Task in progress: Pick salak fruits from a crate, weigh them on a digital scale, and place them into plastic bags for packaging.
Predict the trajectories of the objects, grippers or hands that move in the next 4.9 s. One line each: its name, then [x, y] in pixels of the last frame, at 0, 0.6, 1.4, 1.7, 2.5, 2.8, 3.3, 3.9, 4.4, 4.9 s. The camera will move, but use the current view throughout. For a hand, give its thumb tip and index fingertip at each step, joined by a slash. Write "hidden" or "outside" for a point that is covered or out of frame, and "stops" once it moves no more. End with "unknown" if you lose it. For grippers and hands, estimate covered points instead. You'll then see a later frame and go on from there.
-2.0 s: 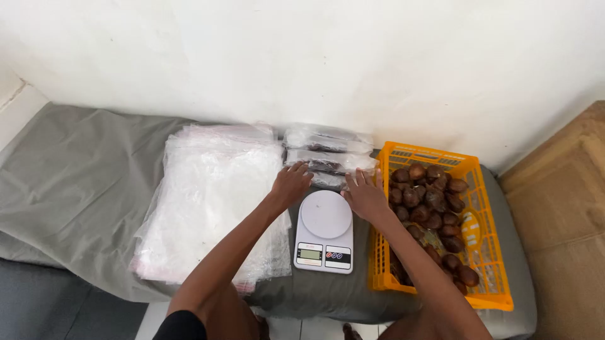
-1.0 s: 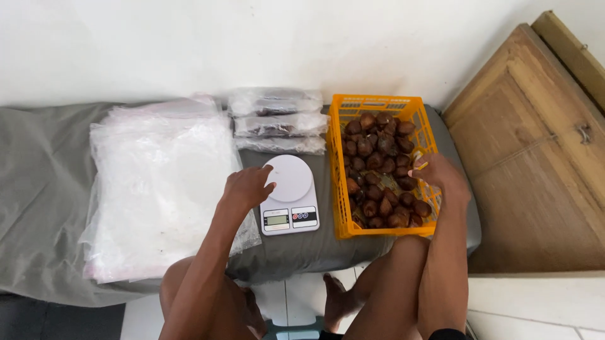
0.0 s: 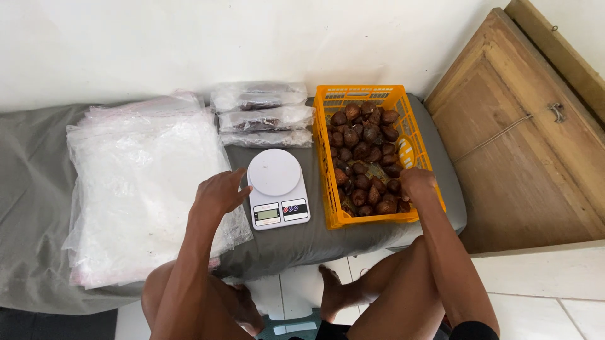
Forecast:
brown salak fruit: [408, 195] [357, 138] [289, 146] [296, 146] [264, 160] stops
brown salak fruit: [394, 187] [394, 187] [394, 187] [394, 187] [394, 187] [394, 187] [394, 187] [398, 187] [370, 144] [331, 140]
left hand: [251, 189]/[244, 172] [272, 173]/[272, 155] [308, 163]/[295, 129] [301, 160]/[294, 131] [261, 172]/[262, 151] [262, 172]/[263, 155] [264, 171]/[265, 151] [265, 180]/[259, 155] [301, 173]/[295, 145] [281, 163]/[276, 139]
right hand: [406, 199]/[410, 188] [377, 135]/[370, 135] [318, 145]/[304, 144] [318, 148]/[308, 142] [390, 115]/[390, 113] [402, 121]/[403, 120] [397, 179]/[395, 168] [403, 177]/[399, 177] [379, 146]/[375, 135] [344, 136]/[333, 129]

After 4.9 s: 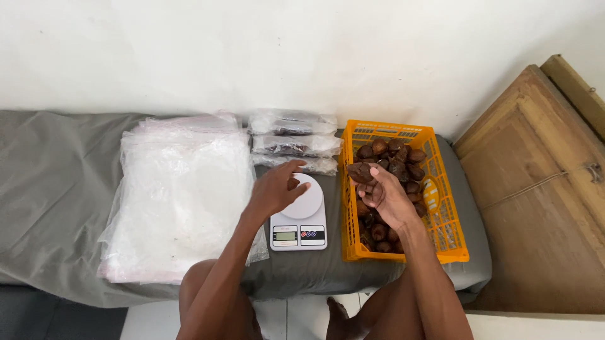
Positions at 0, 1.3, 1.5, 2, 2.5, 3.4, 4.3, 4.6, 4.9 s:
brown salak fruit: [360, 173] [310, 184] [311, 185] [313, 185] stops
brown salak fruit: [414, 197] [414, 197] [414, 197] [414, 197] [414, 197] [412, 192] [382, 174] [344, 179] [318, 176]
left hand: [308, 188]/[306, 165] [279, 201]/[273, 182] [281, 201]/[274, 182] [280, 204]/[275, 185] [273, 206]/[267, 185] [264, 206]/[259, 187] [301, 193]/[300, 174] [318, 183]/[323, 174] [315, 178]/[314, 159]
right hand: [371, 170]/[361, 162] [314, 189]/[309, 186] [315, 188]/[309, 186] [319, 191]/[310, 190] [351, 168]/[352, 160] [418, 201]/[411, 187] [396, 171]/[393, 172] [358, 181]/[355, 176] [323, 192]/[326, 177]

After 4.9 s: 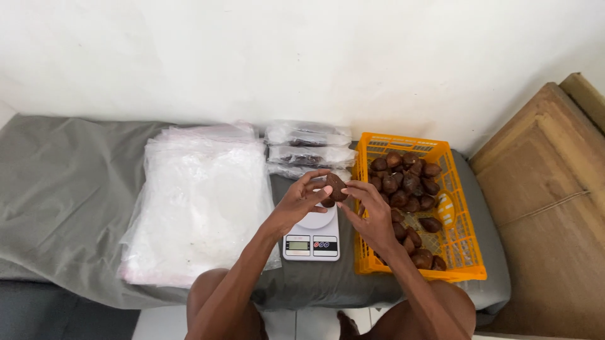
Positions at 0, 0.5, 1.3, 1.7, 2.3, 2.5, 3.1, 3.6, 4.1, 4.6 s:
brown salak fruit: [335, 186] [324, 184] [302, 213] [307, 213] stops
clear plastic bag: [204, 207] [204, 207] [204, 207] [204, 207] [204, 207] [204, 207] [207, 210] [260, 157] [298, 154] [312, 125]
left hand: [331, 188]/[329, 170] [324, 188]/[321, 172] [296, 223]/[300, 206] [300, 227]/[315, 201] [302, 229]/[311, 214] [285, 211]/[278, 201] [224, 214]/[220, 210] [245, 190]/[254, 186] [263, 189]/[275, 183] [313, 209]/[309, 197]
right hand: [338, 203]/[341, 188] [329, 201]/[337, 185] [361, 187]/[363, 180] [361, 186]/[361, 186] [369, 187]/[371, 190] [373, 186]/[374, 190] [366, 187]/[368, 190] [366, 182]/[357, 177] [357, 179]/[352, 175] [357, 175]/[358, 180]

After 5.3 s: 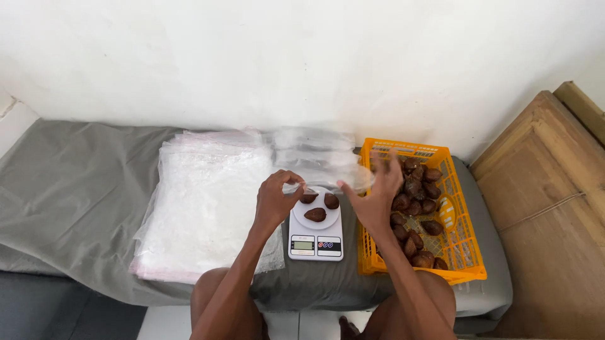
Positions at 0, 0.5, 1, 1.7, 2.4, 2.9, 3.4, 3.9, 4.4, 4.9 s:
clear plastic bag: [321, 156] [319, 155] [318, 157] [323, 155] [330, 153] [326, 183] [322, 185] [329, 161] stops
left hand: [303, 186]/[302, 185] [295, 184]/[300, 180] [275, 177]/[279, 171] [269, 171]/[266, 170] [284, 166]/[287, 164] [274, 169]/[279, 170] [264, 168]/[260, 173] [288, 178]/[284, 168] [284, 170]/[278, 162] [290, 169]/[281, 162]
right hand: [340, 182]/[375, 150] [346, 184]/[343, 171] [359, 183]/[371, 173] [376, 178]/[381, 167] [379, 172]/[378, 166] [378, 181]/[369, 176] [379, 181]/[371, 181] [364, 180]/[371, 176] [377, 176]/[383, 169] [373, 178]/[379, 166]

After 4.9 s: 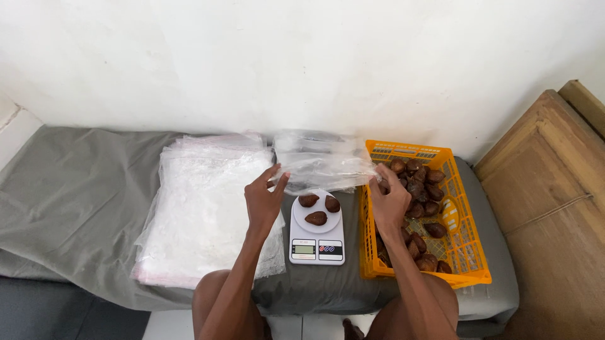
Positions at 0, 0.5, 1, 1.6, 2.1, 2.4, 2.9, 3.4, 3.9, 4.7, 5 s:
clear plastic bag: [327, 165] [325, 186] [322, 188] [323, 175] [331, 172] [331, 167] [333, 162] [341, 166] [334, 168] [326, 178] [327, 183]
left hand: [288, 173]/[280, 166] [290, 170]/[295, 170] [266, 165]/[274, 172] [277, 185]/[272, 181] [294, 192]/[281, 182] [291, 181]/[282, 173] [278, 175]/[274, 158] [299, 189]/[291, 168] [293, 179]/[286, 165] [281, 174]/[285, 171] [278, 176]/[284, 180]
right hand: [373, 181]/[380, 168] [370, 175]/[365, 174] [379, 182]/[370, 177] [354, 209]/[367, 195] [365, 194]/[378, 185] [370, 186]/[381, 177] [385, 175]/[394, 161] [383, 172]/[395, 157] [375, 175]/[387, 155] [370, 180]/[367, 173] [377, 186]/[368, 183]

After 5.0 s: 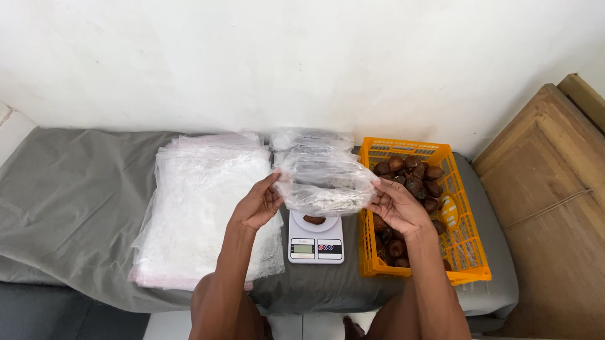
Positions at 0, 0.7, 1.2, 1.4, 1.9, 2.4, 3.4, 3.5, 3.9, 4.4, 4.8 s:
clear plastic bag: [324, 181] [318, 177] [311, 172] [312, 169] [319, 162] [326, 161] [322, 163] [324, 161] [331, 157] [335, 160] [331, 175]
left hand: [275, 175]/[281, 179] [265, 171]/[266, 177] [274, 174]/[276, 181] [279, 175]/[280, 176] [276, 170]/[264, 193] [289, 185]/[281, 169] [289, 186]/[278, 154] [288, 183]/[274, 155] [287, 176]/[274, 152] [296, 178]/[287, 161] [296, 178]/[295, 171]
right hand: [375, 183]/[366, 180] [379, 177]/[368, 184] [350, 189]/[345, 177] [351, 190]/[346, 177] [339, 202]/[365, 156] [365, 180]/[376, 154] [361, 179]/[373, 159] [365, 178]/[373, 158] [374, 180]/[390, 152] [383, 173]/[391, 160] [370, 173]/[371, 163]

